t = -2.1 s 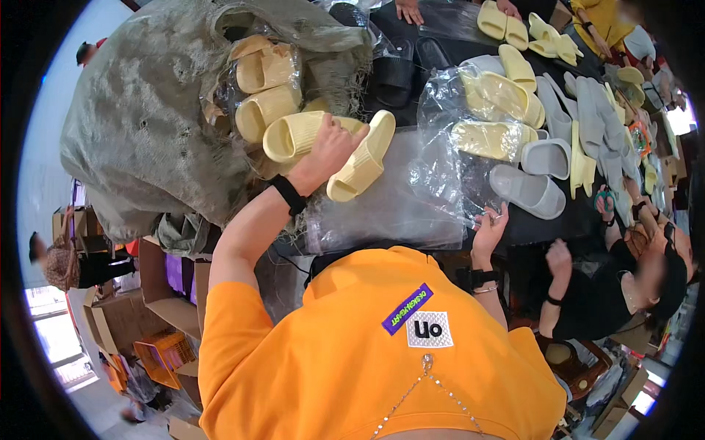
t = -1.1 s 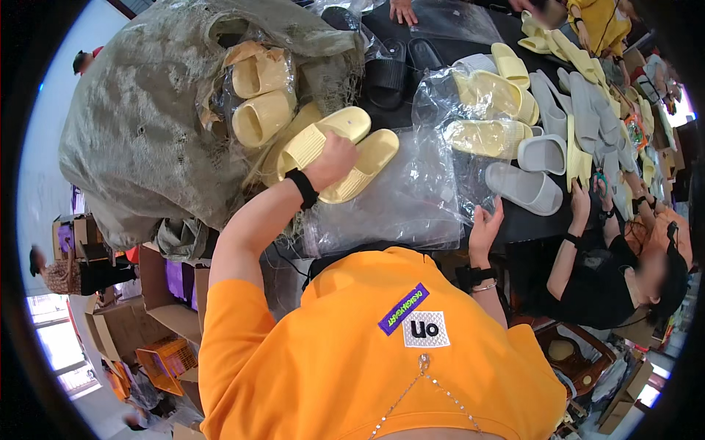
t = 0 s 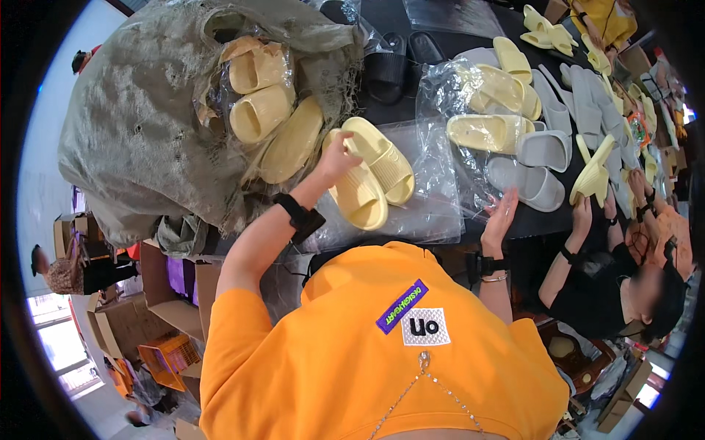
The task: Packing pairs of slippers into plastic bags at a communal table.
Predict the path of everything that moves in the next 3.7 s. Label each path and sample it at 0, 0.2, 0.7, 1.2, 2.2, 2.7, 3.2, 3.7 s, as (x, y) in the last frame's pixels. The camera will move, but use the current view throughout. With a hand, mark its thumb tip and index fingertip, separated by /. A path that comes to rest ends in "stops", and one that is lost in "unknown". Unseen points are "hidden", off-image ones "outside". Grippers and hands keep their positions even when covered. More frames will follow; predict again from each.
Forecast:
pair of yellow slippers: (368, 172) (370, 170) (368, 171) (366, 170) (357, 90) (395, 133) (375, 185) (357, 155)
clear plastic bag: (468, 134) (468, 133) (467, 131) (466, 132) (424, 154) (418, 171) (400, 148) (411, 165)
left hand: (362, 158)/(354, 138) (354, 155)/(355, 143) (356, 170)/(362, 167) (365, 171)/(368, 156) (341, 90)/(354, 81) (371, 125)/(381, 120) (374, 187)/(373, 179) (343, 149)/(343, 141)
right hand: (506, 195)/(512, 186) (497, 194)/(508, 185) (492, 196)/(507, 186) (491, 194)/(516, 183) (440, 217)/(453, 190) (473, 143)/(476, 131) (454, 147)/(456, 146) (473, 170)/(469, 167)

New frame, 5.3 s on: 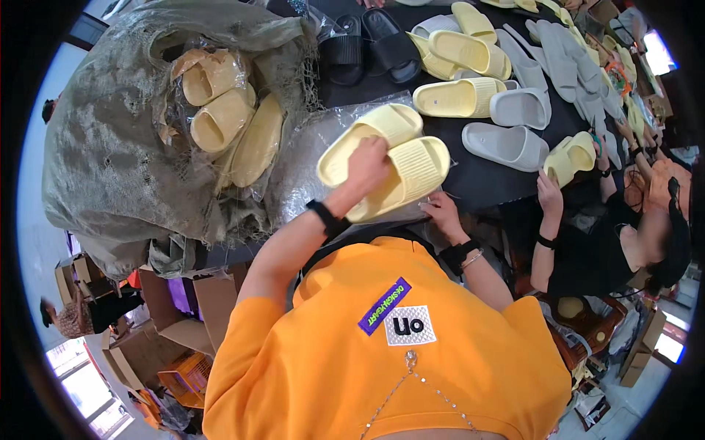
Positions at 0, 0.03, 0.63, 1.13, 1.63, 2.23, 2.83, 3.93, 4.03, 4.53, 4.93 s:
pair of yellow slippers: (383, 162) (388, 162) (371, 136) (330, 146) (314, 176) (349, 166) (391, 155) (504, 51) stops
clear plastic bag: (347, 159) (347, 161) (376, 170) (359, 158) (313, 171) stops
pair of yellow slippers: (218, 100) (218, 100) (218, 100) (218, 100) (218, 100) (218, 100) (218, 100) (225, 93) (231, 92) (236, 98) (276, 102)
clear plastic bag: (219, 98) (219, 98) (219, 98) (219, 98) (219, 98) (219, 98) (219, 98) (227, 89) (231, 87) (235, 92) (270, 96)
left hand: (381, 158)/(380, 153) (390, 157)/(389, 151) (369, 132)/(367, 129) (329, 144)/(328, 138) (309, 178)/(306, 171) (334, 173)/(337, 168) (375, 160)/(382, 144) (221, 95)/(203, 88) (226, 102)/(212, 94) (222, 111)/(211, 104) (252, 146)/(248, 138)
right hand: (423, 205)/(428, 199) (423, 206)/(427, 199) (422, 206)/(422, 192) (423, 206)/(423, 191) (423, 206)/(424, 191) (406, 202)/(415, 175) (433, 177)/(429, 146) (448, 143)/(450, 130) (443, 149)/(443, 136) (419, 162)/(416, 149) (364, 187)/(351, 170)

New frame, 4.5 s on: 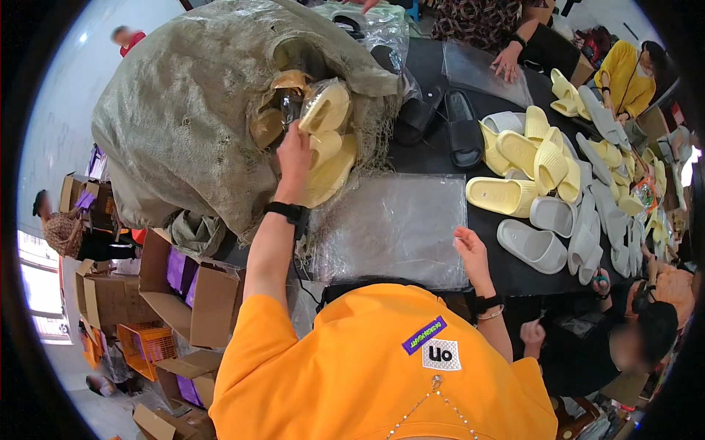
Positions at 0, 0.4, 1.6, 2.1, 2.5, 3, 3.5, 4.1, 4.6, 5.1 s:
pair of yellow slippers: (323, 126) (362, 149) (447, 215) (444, 234) (444, 234) (443, 231) (442, 231) (404, 225) (384, 233) (338, 243)
clear plastic bag: (323, 121) (358, 141) (456, 220) (441, 231) (444, 228) (444, 228) (439, 229) (425, 225) (409, 225) (418, 228)
left hand: (305, 133)/(298, 121) (329, 178)/(325, 169) (435, 178)/(432, 152) (396, 231)/(405, 228) (401, 205)/(399, 197) (408, 199)/(406, 192) (428, 238)/(441, 220) (395, 226)/(401, 214) (381, 239)/(382, 231) (331, 246)/(333, 232)
right hand: (457, 241)/(457, 229) (409, 249)/(401, 231) (438, 256)/(461, 229) (479, 273)/(479, 262) (480, 272)/(479, 269) (472, 270)/(474, 264) (491, 277)/(502, 272) (469, 278)/(474, 264) (467, 265)/(468, 264) (484, 270)/(482, 271)

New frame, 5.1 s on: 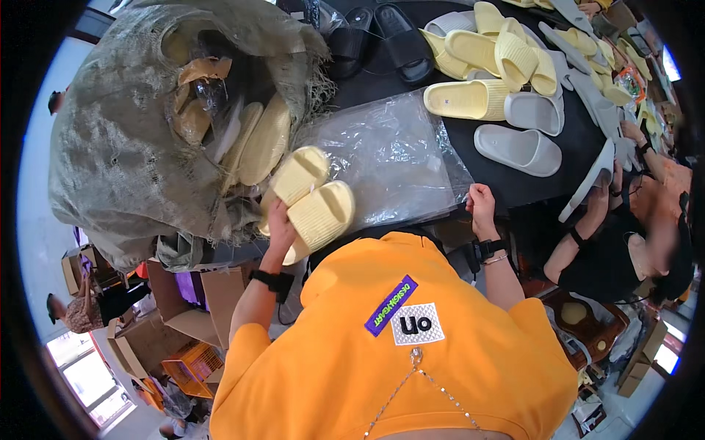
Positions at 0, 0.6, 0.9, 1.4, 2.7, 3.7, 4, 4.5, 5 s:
pair of yellow slippers: (306, 203) (247, 166) (394, 162) (388, 140) (323, 190) (496, 43) (520, 40) stops
clear plastic bag: (386, 159) (367, 163) (347, 150) (363, 178) (369, 164) stops
left hand: (299, 210)/(297, 194) (234, 191)/(243, 178) (386, 158)/(388, 152) (389, 144)/(390, 135) (316, 195)/(315, 186) (344, 152)/(344, 142) (347, 176)/(348, 168) (271, 163)/(256, 148) (269, 162)/(250, 144)
right hand: (471, 186)/(470, 187) (452, 187)/(454, 177) (438, 203)/(440, 199) (442, 205)/(444, 203) (412, 205)/(430, 173) (501, 89)/(521, 77) (473, 102)/(487, 90) (427, 168)/(424, 158) (417, 193)/(414, 182)

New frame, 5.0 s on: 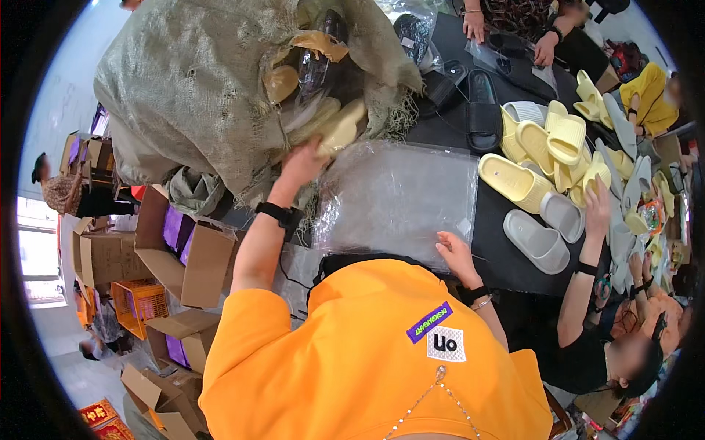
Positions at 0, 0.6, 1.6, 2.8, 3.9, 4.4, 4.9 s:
pair of yellow slippers: (331, 128) (359, 87) (433, 183) (420, 214) (404, 205) (327, 208) (389, 179)
clear plastic bag: (327, 124) (385, 77) (434, 174) (421, 203) (419, 199) (426, 207) (439, 214)
left hand: (324, 158)/(315, 133) (286, 94)/(301, 81) (415, 112)/(412, 97) (349, 194)/(351, 193) (399, 211)/(410, 198) (318, 209)/(318, 194) (366, 180)/(369, 163)
right hand: (439, 246)/(441, 235) (432, 242)/(433, 225) (476, 236)/(477, 219) (476, 253)/(475, 250) (474, 250)/(480, 241) (485, 250)/(486, 248) (454, 262)/(458, 246)

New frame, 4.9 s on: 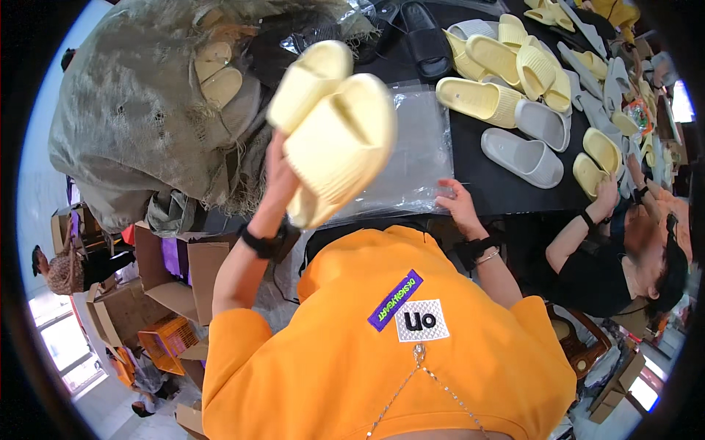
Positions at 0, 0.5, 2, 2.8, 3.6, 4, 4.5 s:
pair of yellow slippers: (331, 130) (343, 148) (345, 148) (398, 151) (550, 60) stops
clear plastic bag: (402, 152) (394, 155) (387, 149) (355, 132) stops
left hand: (311, 140)/(311, 123) (339, 151)/(338, 141) (343, 152)/(349, 140) (381, 160)/(396, 144) (341, 138)/(342, 126) (315, 91)/(299, 72) (297, 78)/(291, 74)
right hand: (440, 200)/(440, 182) (440, 201)/(440, 186) (451, 191)/(452, 183) (428, 164)/(425, 141) (474, 113)/(485, 99) (449, 157)/(448, 147) (458, 168)/(457, 159)

